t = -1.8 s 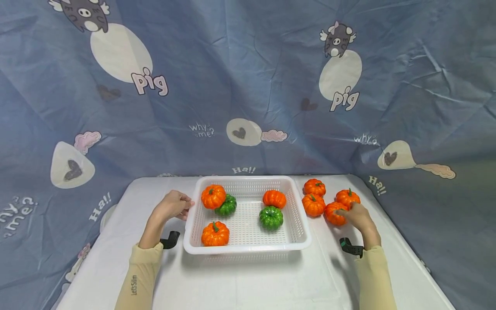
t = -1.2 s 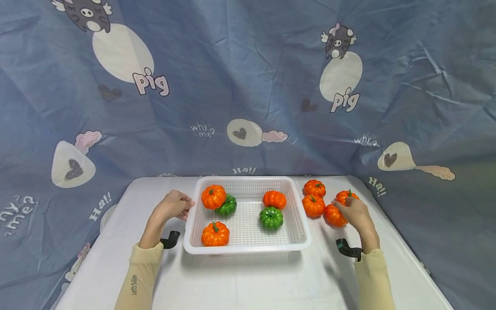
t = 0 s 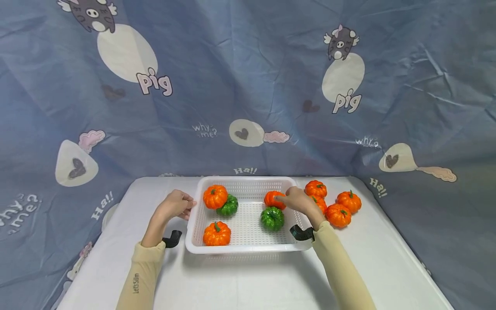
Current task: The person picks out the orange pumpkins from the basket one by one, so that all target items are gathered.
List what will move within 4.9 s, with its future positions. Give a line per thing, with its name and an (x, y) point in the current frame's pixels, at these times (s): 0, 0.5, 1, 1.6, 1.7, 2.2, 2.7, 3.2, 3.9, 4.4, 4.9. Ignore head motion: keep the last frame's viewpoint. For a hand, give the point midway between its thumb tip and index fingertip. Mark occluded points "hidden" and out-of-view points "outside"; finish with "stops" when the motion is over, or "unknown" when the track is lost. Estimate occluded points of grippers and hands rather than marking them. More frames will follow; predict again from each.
orange pumpkin: (275, 200) (272, 199) (270, 202) (269, 201) (269, 200) (275, 203) (294, 199) (321, 194) (363, 204) (365, 212) (359, 212)
right hand: (276, 200) (270, 198) (268, 202) (265, 204) (265, 203) (272, 202) (291, 200) (318, 194) (360, 204) (362, 214) (358, 216)

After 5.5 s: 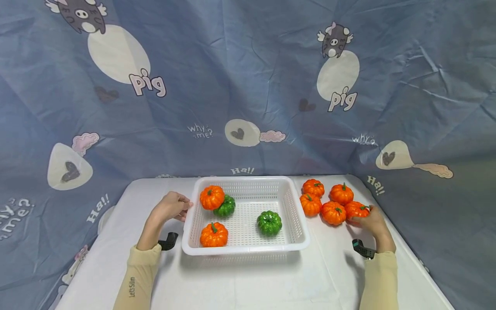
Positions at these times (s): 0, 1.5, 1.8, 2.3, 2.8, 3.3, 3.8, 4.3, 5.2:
right hand: (356, 212) (313, 192) (295, 197) (270, 208) (250, 213) (223, 220) (214, 226) (214, 231) (215, 225)

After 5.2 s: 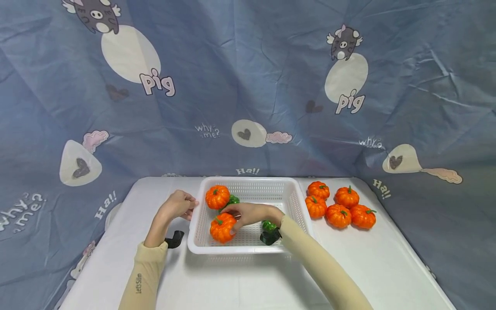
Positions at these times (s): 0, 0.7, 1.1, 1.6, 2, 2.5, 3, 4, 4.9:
orange pumpkin: (223, 227) (248, 215) (281, 207) (323, 207) (349, 220) (358, 230) (359, 236) stops
right hand: (220, 224) (246, 212) (280, 205) (323, 207) (350, 220) (360, 231) (359, 236) (359, 228) (314, 206)

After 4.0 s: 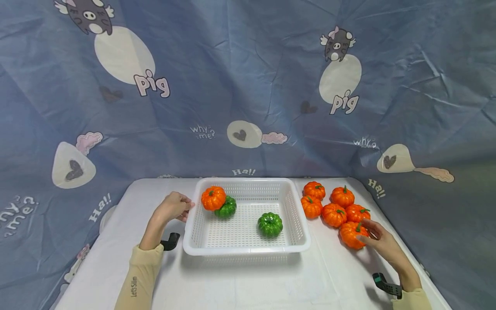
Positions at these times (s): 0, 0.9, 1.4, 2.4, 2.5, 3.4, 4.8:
orange pumpkin: (213, 198) (213, 198) (213, 198) (213, 198) (213, 198) (213, 198) (249, 199)
right hand: (354, 227) (309, 206) (266, 200) (216, 192) (214, 193) (210, 196) (248, 197)

